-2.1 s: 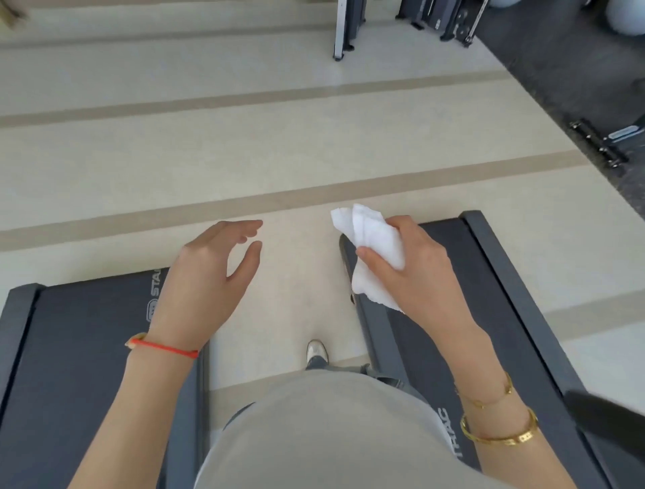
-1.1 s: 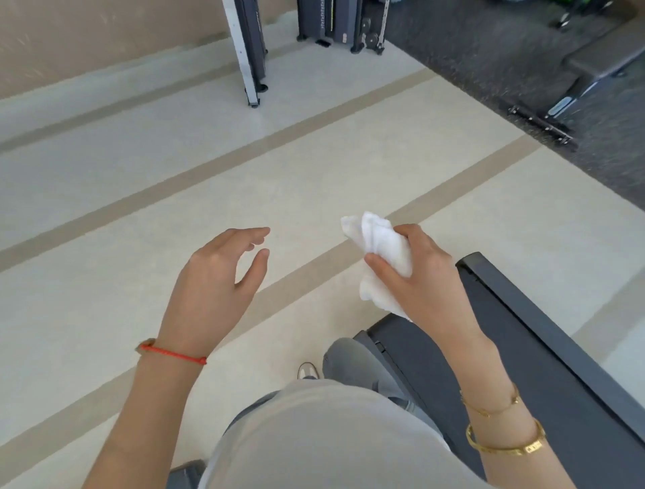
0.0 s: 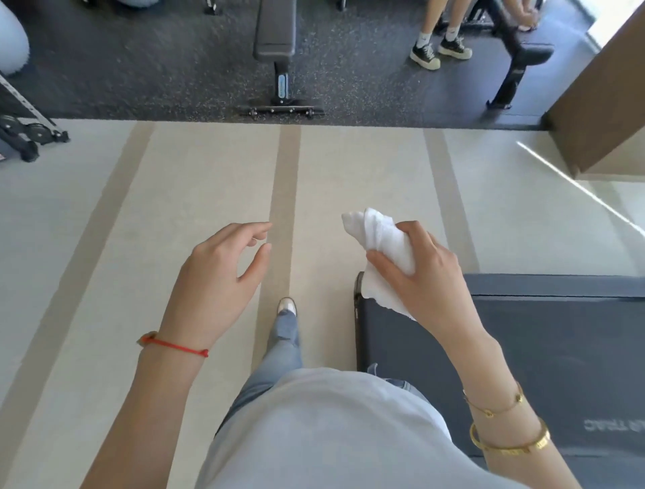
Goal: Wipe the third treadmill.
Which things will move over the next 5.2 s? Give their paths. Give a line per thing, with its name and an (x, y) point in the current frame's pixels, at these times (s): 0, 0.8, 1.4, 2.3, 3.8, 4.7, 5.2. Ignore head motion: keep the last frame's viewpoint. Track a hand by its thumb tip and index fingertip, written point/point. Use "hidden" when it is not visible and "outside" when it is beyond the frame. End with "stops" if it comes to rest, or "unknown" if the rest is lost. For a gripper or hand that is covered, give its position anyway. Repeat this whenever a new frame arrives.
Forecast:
white cleaning cloth: (384, 257) (414, 101) (545, 66) outside outside outside outside
left hand: (264, 246)/(269, 230) (357, 56)/(366, 56) (514, 24)/(522, 28) outside outside outside outside
right hand: (375, 251)/(393, 240) (411, 89)/(426, 99) (547, 55)/(554, 69) outside outside outside outside

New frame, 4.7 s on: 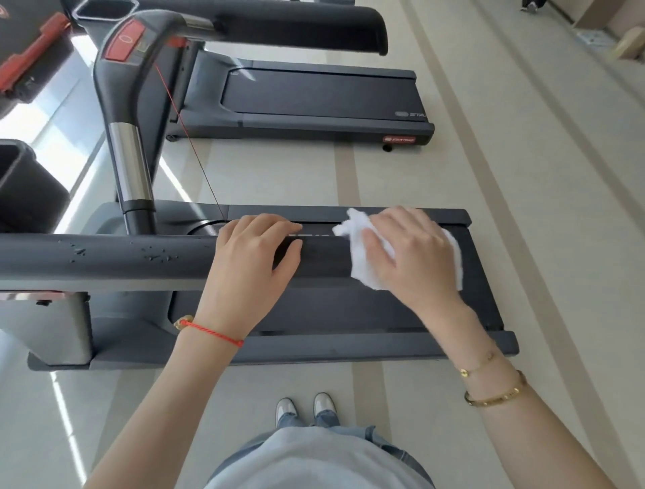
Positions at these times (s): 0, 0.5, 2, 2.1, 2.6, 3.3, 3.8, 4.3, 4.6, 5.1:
white cleaning cloth: (388, 252) (421, 242) (251, 248) (218, 248) (151, 250) (100, 254) (110, 253) (138, 249) (126, 254) (251, 246)
left hand: (292, 240)/(295, 231) (332, 243)/(331, 237) (105, 243)/(120, 229) (73, 244)/(90, 229) (19, 244)/(35, 230) (19, 240)/(38, 230) (14, 239)/(37, 230) (15, 239)/(36, 231) (23, 242)/(43, 232) (134, 244)/(148, 229)
right hand: (373, 227)/(374, 230) (426, 224)/(420, 229) (218, 218)/(231, 223) (179, 219)/(197, 221) (122, 220)/(138, 218) (65, 228)/(83, 221) (79, 230)/(93, 219) (107, 217)/(133, 229) (102, 230)/(115, 223) (230, 215)/(240, 236)

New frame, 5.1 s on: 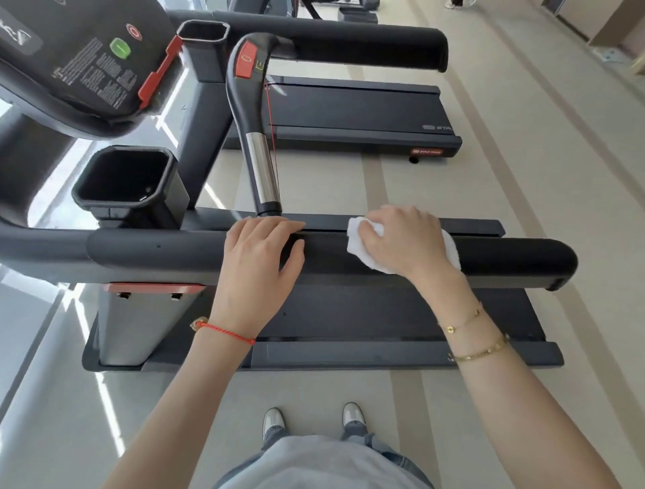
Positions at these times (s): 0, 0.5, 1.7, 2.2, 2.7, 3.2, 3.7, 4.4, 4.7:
white cleaning cloth: (388, 245) (470, 248) (570, 257) (524, 249) (529, 252) (474, 251) (393, 247) (216, 243) (153, 242)
left hand: (296, 241)/(298, 228) (374, 240)/(374, 232) (481, 248)/(469, 239) (476, 247)/(468, 239) (453, 247)/(439, 237) (388, 244)/(385, 233) (313, 240)/(318, 232) (89, 217)/(104, 208) (66, 227)/(86, 225)
right hand: (370, 216)/(376, 236) (463, 219)/(465, 238) (572, 228)/(553, 232) (522, 226)/(517, 235) (521, 230)/(514, 230) (456, 228)/(447, 226) (371, 222)/(368, 224) (185, 216)/(195, 214) (120, 217)/(135, 213)

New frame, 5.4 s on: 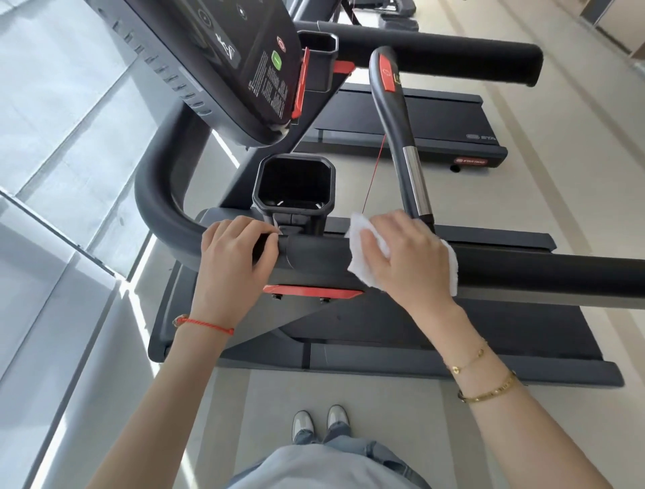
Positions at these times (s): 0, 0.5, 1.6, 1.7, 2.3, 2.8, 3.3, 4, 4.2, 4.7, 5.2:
white cleaning cloth: (389, 255) (391, 252) (393, 223) (375, 186) (317, 166) (315, 170) (334, 196) (341, 198) (310, 201) (311, 210) (314, 199)
left hand: (268, 234)/(273, 235) (268, 234)/(277, 235) (286, 229)/(291, 226) (270, 213)/(274, 210) (264, 176)/(262, 165) (265, 178)/(261, 164) (267, 177)/(262, 162) (266, 180)/(260, 163) (256, 183)/(258, 163) stops
right hand: (370, 229)/(374, 232) (371, 230)/(374, 230) (384, 201)/(379, 200) (374, 165)/(369, 166) (304, 155)/(301, 144) (305, 157)/(301, 146) (321, 170)/(335, 162) (331, 183)/(336, 177) (308, 196)/(307, 182) (299, 211)/(297, 204) (309, 197)/(304, 185)

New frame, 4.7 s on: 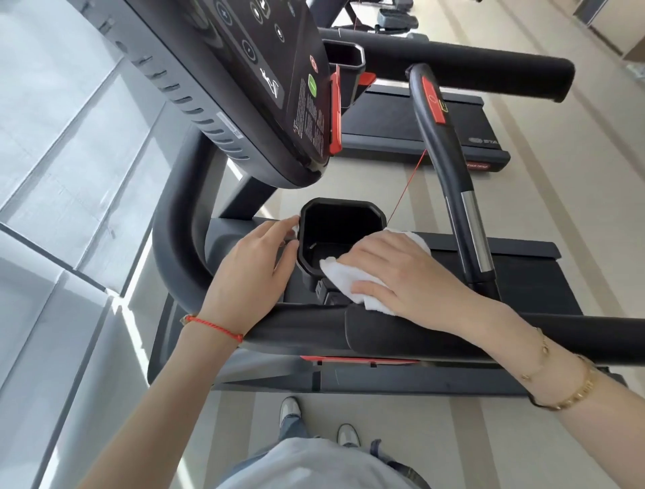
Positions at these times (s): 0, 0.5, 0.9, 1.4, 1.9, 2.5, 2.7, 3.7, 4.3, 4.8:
white cleaning cloth: (365, 274) (368, 261) (349, 210) (338, 215) (333, 213) (373, 238) (376, 249) (358, 270) (365, 243) (365, 232)
left hand: (292, 242)/(298, 215) (295, 240)/(298, 215) (307, 232)/(297, 202) (308, 235)/(300, 217) (310, 233)/(301, 207) (308, 232)/(298, 202) (308, 233)/(298, 203) (299, 234)/(300, 209) (303, 236)/(299, 206) (304, 237)/(299, 207)
right hand: (354, 278)/(345, 262) (363, 259)/(355, 242) (345, 204)/(339, 185) (323, 209)/(311, 186) (326, 203)/(319, 188) (362, 215)/(368, 195) (369, 239)/(384, 204) (326, 267)/(341, 267) (356, 232)/(361, 199) (352, 226)/(353, 190)

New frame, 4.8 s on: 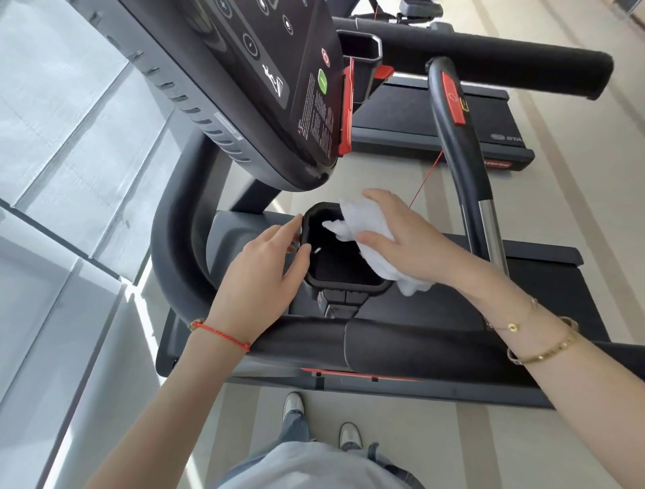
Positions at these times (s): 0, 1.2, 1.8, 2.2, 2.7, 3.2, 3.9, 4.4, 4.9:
white cleaning cloth: (372, 240) (371, 238) (375, 238) (377, 246) (337, 223) (344, 223) (376, 253) (344, 286) (354, 290)
left hand: (306, 244)/(302, 211) (306, 243)/(304, 209) (307, 243)/(303, 209) (307, 244)/(306, 212) (309, 247)/(308, 232) (310, 246)/(311, 215) (309, 247)/(305, 213) (287, 227)/(301, 224) (300, 245)/(304, 225)
right hand: (358, 233)/(362, 194) (358, 218)/(363, 199) (361, 223)/(376, 197) (363, 230)/(380, 202) (340, 225)/(330, 212) (338, 218)/(341, 199) (362, 240)/(375, 216) (330, 297)/(335, 255) (350, 305)/(359, 279)

